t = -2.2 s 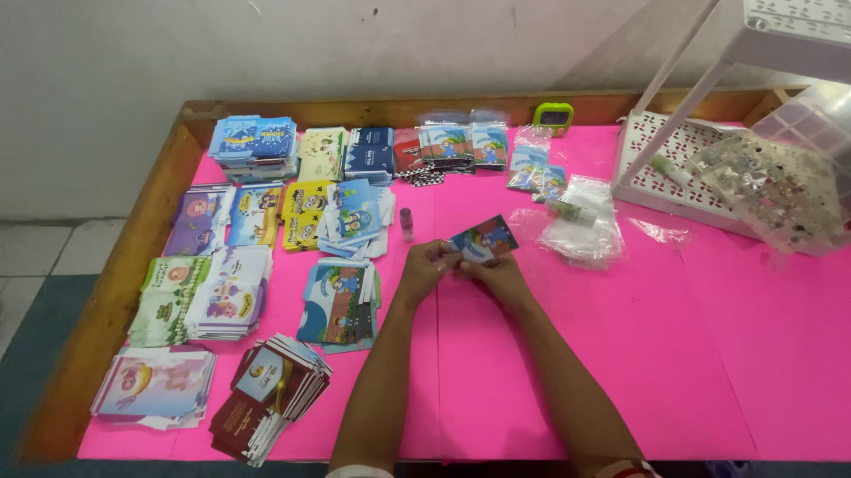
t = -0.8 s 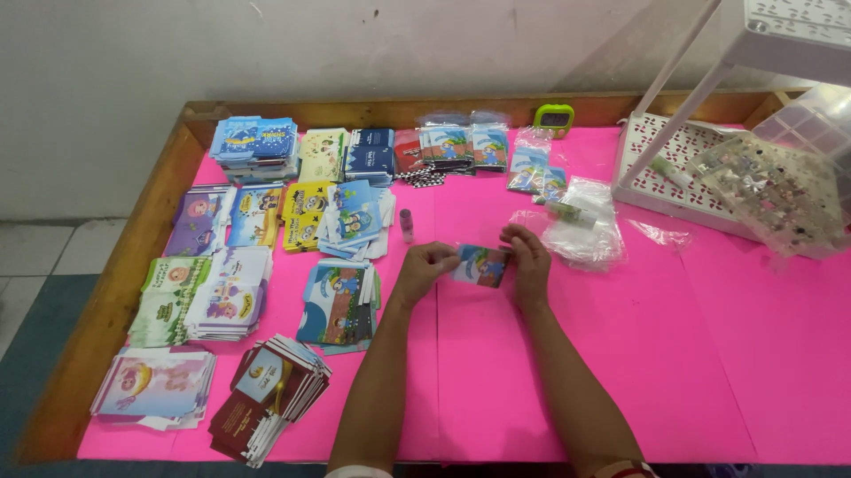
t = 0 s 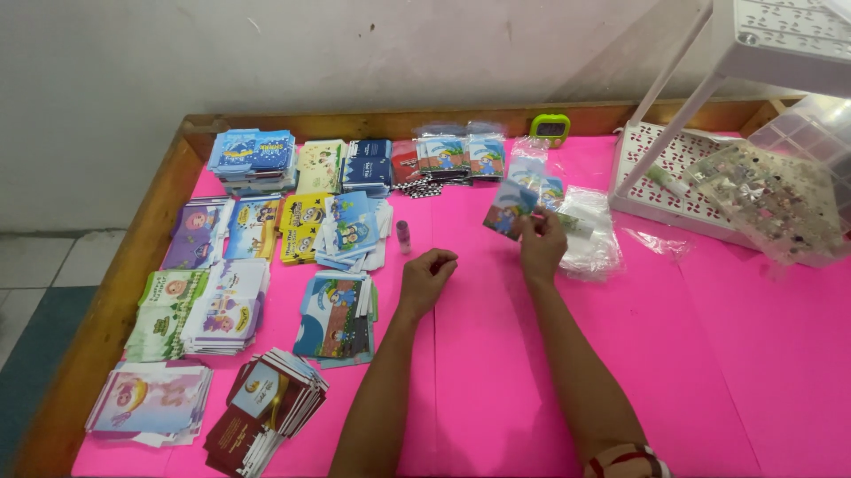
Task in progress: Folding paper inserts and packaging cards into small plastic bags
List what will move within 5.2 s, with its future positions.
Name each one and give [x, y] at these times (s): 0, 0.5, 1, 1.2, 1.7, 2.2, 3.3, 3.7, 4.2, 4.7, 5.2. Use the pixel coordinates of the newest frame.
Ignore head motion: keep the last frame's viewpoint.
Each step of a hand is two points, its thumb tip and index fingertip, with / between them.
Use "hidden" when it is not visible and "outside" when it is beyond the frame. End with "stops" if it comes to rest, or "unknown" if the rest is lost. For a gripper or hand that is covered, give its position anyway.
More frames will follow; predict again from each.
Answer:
folded blue cartoon envelope: [511, 210] [528, 185] [526, 179] [525, 179] [526, 180] [526, 180] hidden hidden hidden hidden hidden
small clear plastic bag: [513, 204] [529, 179] [527, 174] [526, 174] [527, 175] [527, 175] hidden hidden hidden hidden hidden
bagged blue cartoon envelope: [551, 193] [551, 193] [551, 193] [551, 193] [549, 188] [547, 184] [525, 169] stops
right hand: [525, 218]/[533, 210] [544, 189]/[547, 186] [523, 197]/[538, 202] [508, 207]/[534, 199] [535, 216]/[556, 200] [545, 190]/[554, 180] [528, 198]/[537, 168] [523, 209]/[525, 194] [389, 327]/[385, 325] [359, 350]/[352, 335] [346, 333]/[352, 328]

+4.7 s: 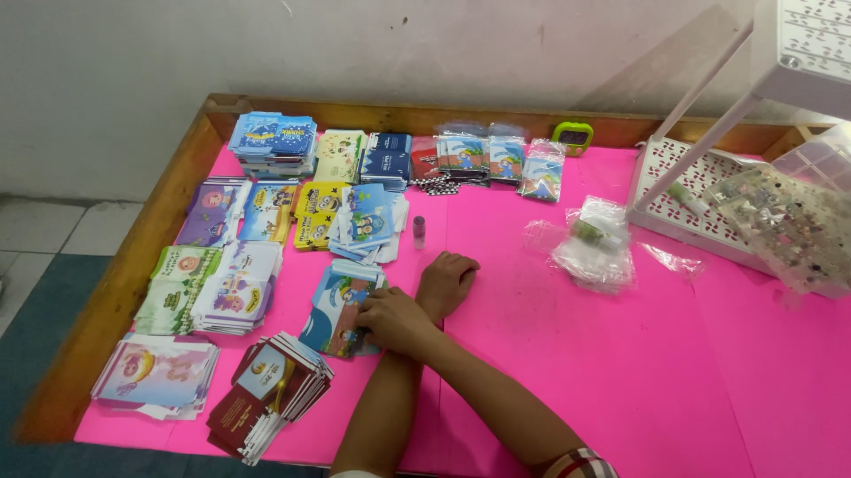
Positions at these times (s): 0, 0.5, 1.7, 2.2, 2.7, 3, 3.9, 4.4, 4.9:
cartoon paper envelope with white inside: [339, 311] [338, 310] [482, 254] [475, 265] [463, 282] [464, 283] [471, 285] [476, 292] [477, 290]
purple glue stick: [419, 232] [419, 232] [419, 232] [419, 232] [417, 230] [430, 233] [460, 240] [464, 255] [468, 253]
left hand: [473, 272]/[476, 268] [475, 270]/[477, 266] [459, 266]/[467, 262] [436, 246]/[431, 239] [428, 245]/[410, 225] [440, 240]/[431, 232] [463, 254]/[451, 220] [477, 254]/[470, 245] [481, 250]/[470, 242]
right hand: [365, 341]/[359, 326] [353, 323]/[359, 318] [503, 266]/[515, 235] [504, 265]/[505, 238] [484, 271]/[478, 251] [487, 270]/[493, 265] [496, 271]/[495, 256] [501, 291]/[496, 250] [508, 302]/[509, 272]

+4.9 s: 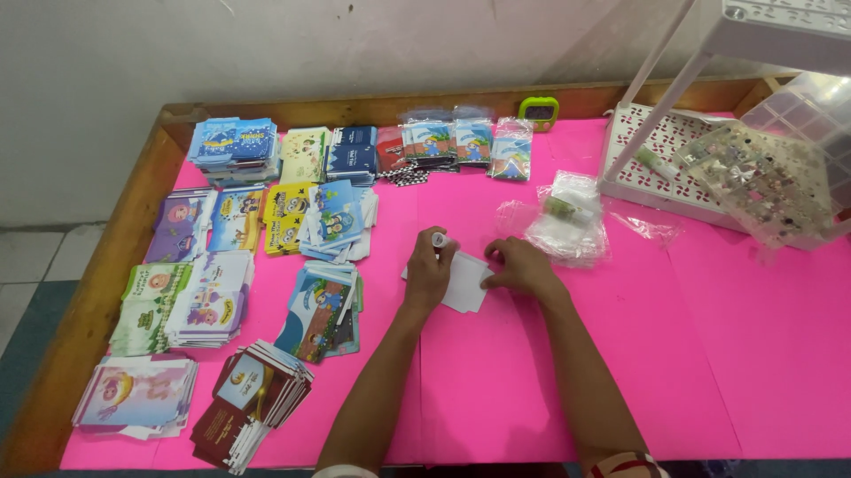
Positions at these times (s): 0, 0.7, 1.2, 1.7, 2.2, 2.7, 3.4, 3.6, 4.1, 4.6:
cartoon paper envelope with white inside: [455, 279] [438, 270] [433, 269] [458, 279] [457, 278] [451, 277] [433, 270] stops
purple glue stick: [440, 243] [480, 251] [482, 243] [461, 233] [438, 230] [458, 244] [479, 253] [489, 254] [496, 256] [491, 276]
left hand: [452, 239]/[442, 232] [491, 256]/[480, 239] [489, 250]/[481, 224] [467, 240]/[458, 217] [449, 232]/[437, 217] [472, 250]/[465, 234] [488, 261]/[482, 243] [496, 262]/[491, 242] [500, 264]/[497, 245] [496, 282]/[499, 268]
right hand: [486, 288]/[485, 257] [483, 288]/[486, 259] [485, 288]/[489, 257] [486, 287]/[487, 257] [495, 292]/[487, 256] [486, 280]/[485, 258] [495, 263]/[487, 255] [493, 263]/[492, 256] stops

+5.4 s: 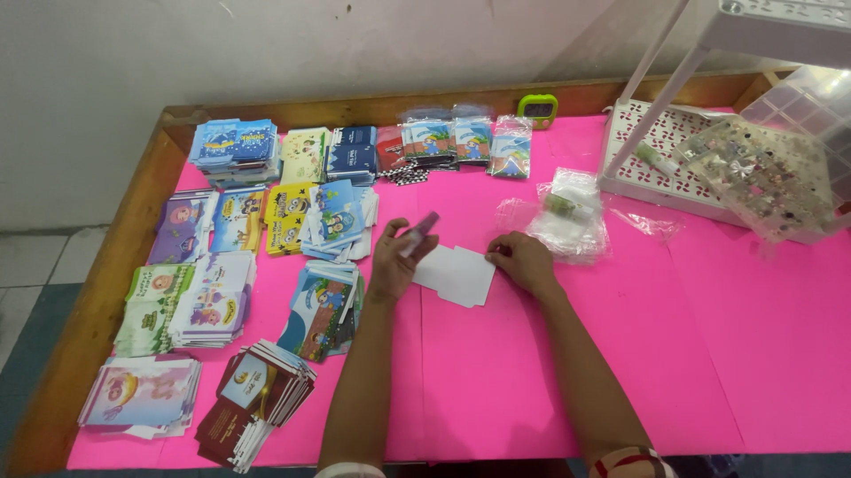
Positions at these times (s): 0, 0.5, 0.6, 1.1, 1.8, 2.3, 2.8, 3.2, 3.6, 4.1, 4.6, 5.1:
cartoon paper envelope with white inside: [452, 274] [446, 271] [446, 271] [457, 256] [457, 253] [458, 245] [462, 250] [463, 251] [465, 247] stops
purple glue stick: [419, 232] [379, 219] [372, 222] [377, 222] [391, 227] stops
left hand: [414, 236]/[407, 225] [370, 225]/[359, 205] [358, 221]/[358, 202] [393, 226]/[373, 210] [401, 226]/[370, 209] [468, 282]/[458, 267] [458, 288]/[457, 271] [462, 287]/[467, 278] [476, 279]/[483, 284] stops
right hand: [489, 258]/[488, 250] [454, 293]/[450, 260] [454, 295]/[450, 266] [455, 280]/[469, 245] [468, 288]/[464, 280] [466, 279]/[466, 270] [476, 288]/[472, 258] [492, 284]/[481, 246] [496, 265]/[483, 242] [501, 255]/[485, 240] [495, 257]/[485, 228] [489, 255]/[487, 231]

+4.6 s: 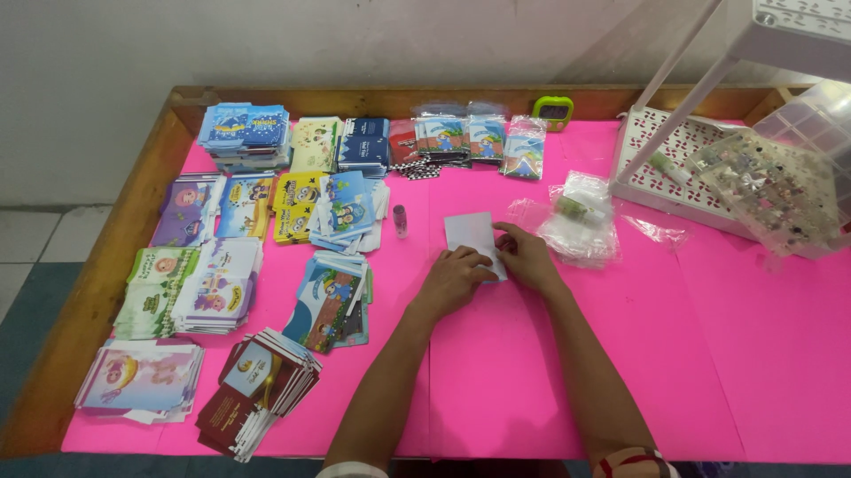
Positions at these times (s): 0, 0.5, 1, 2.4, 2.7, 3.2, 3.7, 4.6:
cartoon paper envelope with white inside: [472, 242] [471, 241] [471, 244] [469, 245] [470, 245] [475, 250] [476, 248] [477, 264]
left hand: [484, 277]/[492, 281] [482, 279]/[490, 281] [483, 280]/[490, 279] [479, 275]/[497, 286] [484, 278]/[492, 275] [474, 254]/[457, 220] [474, 256]/[461, 218] [456, 263]/[471, 256]
right hand: [500, 257]/[492, 227] [495, 254]/[494, 230] [499, 272]/[491, 247] [499, 272]/[493, 252] [497, 274]/[493, 252] [497, 276]/[491, 253] [497, 277]/[492, 252] [497, 273]/[498, 239]

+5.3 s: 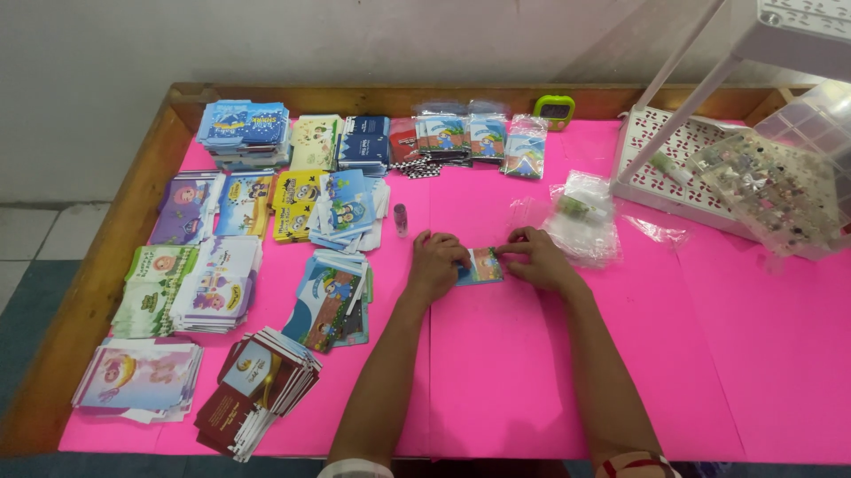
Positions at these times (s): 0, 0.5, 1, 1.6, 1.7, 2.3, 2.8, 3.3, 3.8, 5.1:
cartoon paper envelope with white inside: [479, 266] [474, 271] [476, 270] [475, 267] [476, 267] [476, 269] [490, 236] [465, 238] stops
small clear plastic bag: [527, 212] [527, 212] [527, 212] [527, 212] [527, 212] [527, 212] [527, 212] [527, 212] [525, 216] [514, 229]
left hand: [454, 260]/[467, 268] [464, 268]/[469, 262] [468, 264]/[477, 241] [457, 259]/[462, 245] [458, 258]/[462, 246] [457, 260]/[461, 248] [472, 243]/[471, 233] [462, 249]/[474, 238] [456, 248]/[466, 238] [458, 236]/[471, 235]
right hand: [506, 266]/[499, 252] [477, 266]/[469, 245] [478, 268]/[477, 251] [481, 267]/[490, 250] [481, 267]/[490, 250] [482, 260]/[493, 252] [492, 250]/[498, 252] [468, 263]/[469, 263] [499, 247]/[516, 232] [530, 237]/[528, 236]

